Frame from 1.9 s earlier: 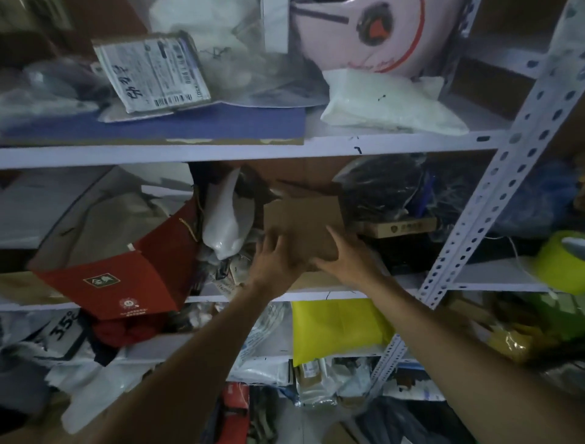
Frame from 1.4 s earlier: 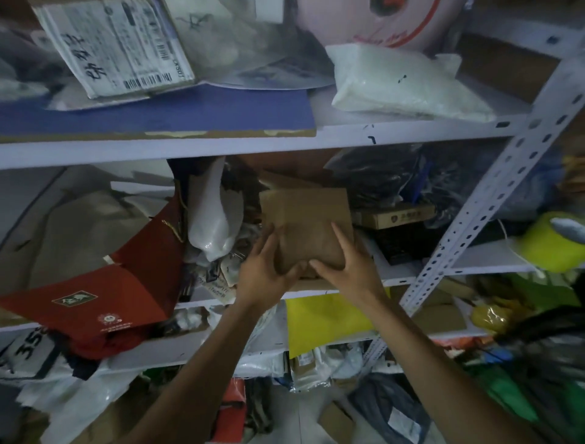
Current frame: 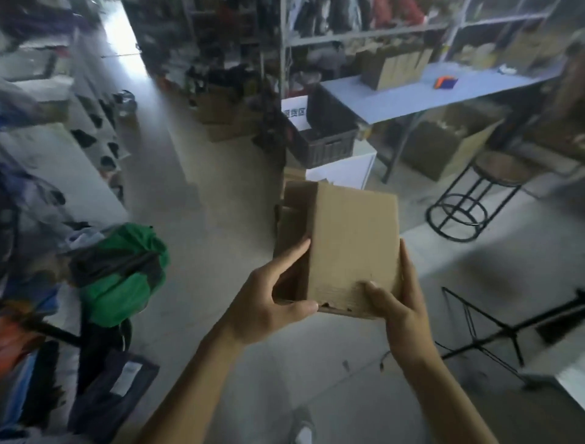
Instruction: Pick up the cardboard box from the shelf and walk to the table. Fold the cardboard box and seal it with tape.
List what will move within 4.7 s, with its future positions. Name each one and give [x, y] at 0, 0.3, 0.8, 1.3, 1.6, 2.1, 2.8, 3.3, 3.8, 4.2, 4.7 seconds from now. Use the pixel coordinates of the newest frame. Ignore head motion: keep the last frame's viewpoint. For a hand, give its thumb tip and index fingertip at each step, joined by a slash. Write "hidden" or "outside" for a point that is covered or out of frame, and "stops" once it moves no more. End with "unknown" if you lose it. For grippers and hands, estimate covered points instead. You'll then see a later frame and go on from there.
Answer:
brown cardboard box: [343, 249] [415, 216] [441, 155] [478, 122] [498, 100] [485, 66] [462, 53] [434, 63] [425, 75] [424, 78] [429, 76]
left hand: [317, 300]/[310, 238] [392, 215]/[388, 203] [429, 165]/[425, 134] [470, 128]/[464, 107] [489, 104]/[486, 84] [479, 69]/[472, 55] [460, 56]/[448, 48] [437, 65]/[419, 64] [429, 73]/[415, 65] [418, 71]/[409, 74] [425, 78]/[425, 81]
right hand: [367, 283]/[400, 237] [430, 249]/[466, 219] [449, 171]/[482, 156] [491, 131]/[508, 123] [509, 107]/[526, 101] [494, 75]/[504, 64] [472, 55]/[472, 52] [443, 63]/[440, 60] [434, 77]/[429, 74] [429, 71]/[428, 76] [421, 70]/[417, 71]

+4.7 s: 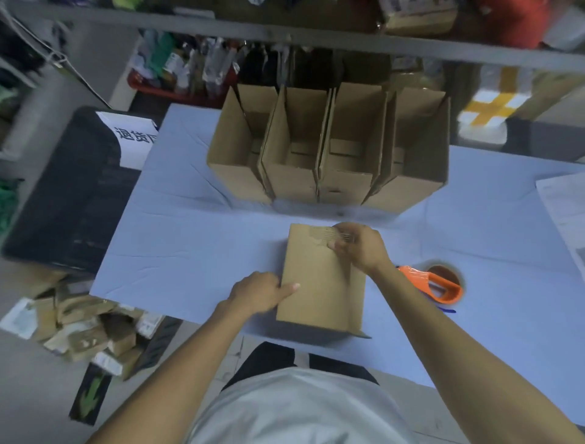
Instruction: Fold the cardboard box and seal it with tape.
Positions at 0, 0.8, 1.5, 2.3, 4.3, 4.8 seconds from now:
brown cardboard box: [322, 279] [312, 293] [308, 280] [297, 271] [293, 270] [300, 272]
orange and blue tape dispenser: [433, 286] [433, 286] [433, 286] [402, 270] [384, 277] [381, 269]
left hand: [294, 280]/[270, 296] [317, 238]/[317, 240] [321, 251]/[306, 225] [332, 248]/[338, 235] [335, 268]/[345, 263] [353, 269]/[342, 265]
right hand: [330, 241]/[334, 229] [331, 243]/[329, 247] [352, 251]/[351, 258] [413, 281]/[410, 259] [380, 289]/[383, 272] [388, 278]/[391, 262]

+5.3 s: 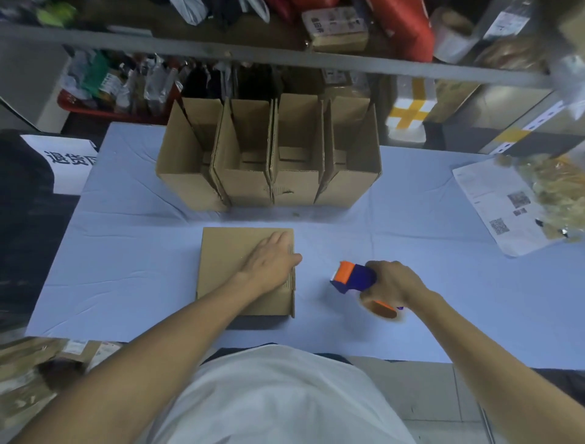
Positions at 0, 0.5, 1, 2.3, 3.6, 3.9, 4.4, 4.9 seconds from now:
brown cardboard box: [247, 271] [247, 271] [247, 271] [241, 268] [225, 303] [242, 313] stops
orange and blue tape dispenser: [366, 285] [337, 265] [351, 271] [345, 259] [331, 270] stops
left hand: [296, 259]/[289, 254] [299, 254]/[300, 258] [269, 263]/[264, 271] [288, 277]/[289, 273] [215, 276]/[213, 275] [243, 277]/[244, 279] [232, 282]/[228, 284] [227, 283]/[221, 284]
right hand: [365, 296]/[368, 283] [335, 289]/[328, 251] [355, 292]/[346, 266] [342, 272]/[343, 251] [231, 269]/[230, 262] [249, 277]/[245, 279] [256, 279]/[255, 277] [256, 280]/[255, 276]

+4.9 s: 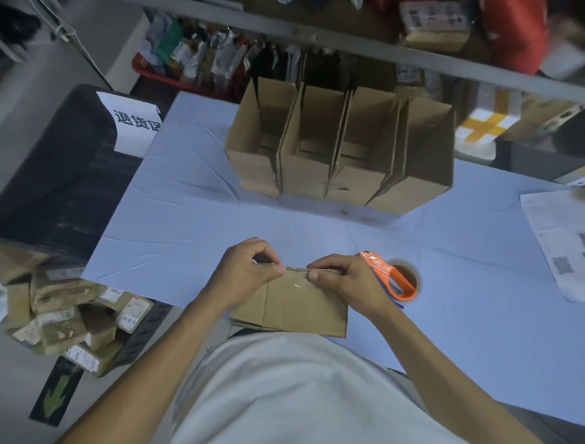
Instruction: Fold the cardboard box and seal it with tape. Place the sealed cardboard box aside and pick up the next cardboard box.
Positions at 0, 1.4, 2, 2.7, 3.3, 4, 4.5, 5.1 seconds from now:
brown cardboard box: [292, 302] [299, 265] [296, 277] [300, 288] [305, 291] [289, 253] [255, 259] [141, 201]
left hand: [280, 269]/[275, 270] [291, 229]/[287, 212] [298, 270]/[290, 224] [318, 269]/[329, 226] [306, 241]/[300, 240] [253, 229]/[246, 236] [221, 254]/[227, 232] [119, 193]/[111, 178]
right hand: [309, 272]/[308, 268] [326, 263]/[349, 235] [324, 278]/[337, 258] [334, 257]/[327, 252] [322, 246]/[319, 243] [315, 271]/[334, 241] [276, 257]/[293, 257] [163, 192]/[187, 194]

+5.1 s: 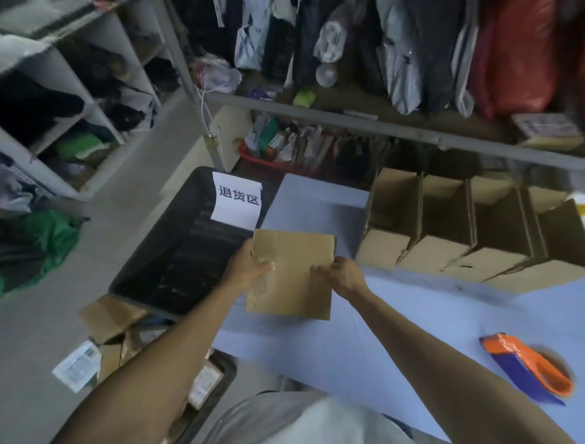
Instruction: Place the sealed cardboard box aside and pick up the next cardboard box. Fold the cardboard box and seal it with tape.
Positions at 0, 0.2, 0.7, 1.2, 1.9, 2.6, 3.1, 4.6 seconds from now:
brown cardboard box: [291, 274] [294, 224] [302, 201] stops
brown cardboard box: [389, 218] [389, 218] [389, 218] [390, 217] [368, 275] [358, 303] [352, 293] [435, 348]
left hand: [272, 266]/[264, 251] [269, 224]/[260, 206] [278, 200]/[277, 181] [368, 243]/[378, 226] [372, 269]/[360, 225] [362, 288]/[358, 288] [352, 292]/[346, 251] [433, 330]/[392, 301]
right hand: [313, 266]/[324, 267] [314, 226]/[327, 211] [323, 209]/[332, 191] [386, 247]/[391, 227] [402, 266]/[399, 268] [391, 278]/[405, 271] [382, 297]/[399, 300] [481, 337]/[477, 328]

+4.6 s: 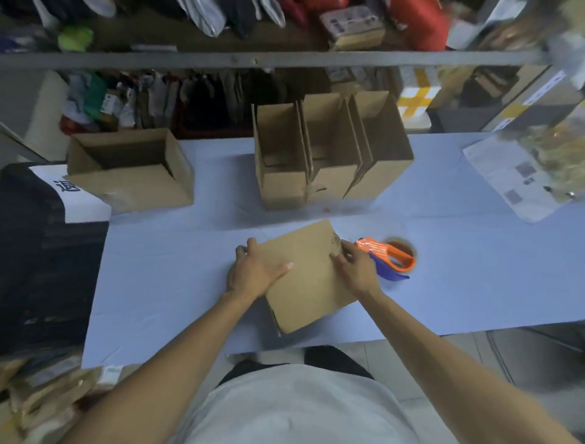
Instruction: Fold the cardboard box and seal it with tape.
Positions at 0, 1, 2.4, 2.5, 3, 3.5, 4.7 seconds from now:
brown cardboard box: [302, 276] [329, 285] [310, 261] stops
orange and blue tape dispenser: [387, 257] [387, 257] [380, 245] [377, 245] [374, 248] [359, 242] [365, 237]
left hand: [292, 263]/[257, 248] [302, 241]/[301, 244] [333, 264]/[345, 232] [336, 252]/[341, 230] [351, 238]/[356, 237] [334, 242]/[339, 243] [333, 238]/[347, 232]
right hand: [334, 252]/[333, 244] [318, 238]/[318, 239] [395, 263]/[377, 233] [400, 255]/[386, 230] [391, 270]/[381, 237] [376, 262]/[368, 231] [388, 250]/[376, 230]

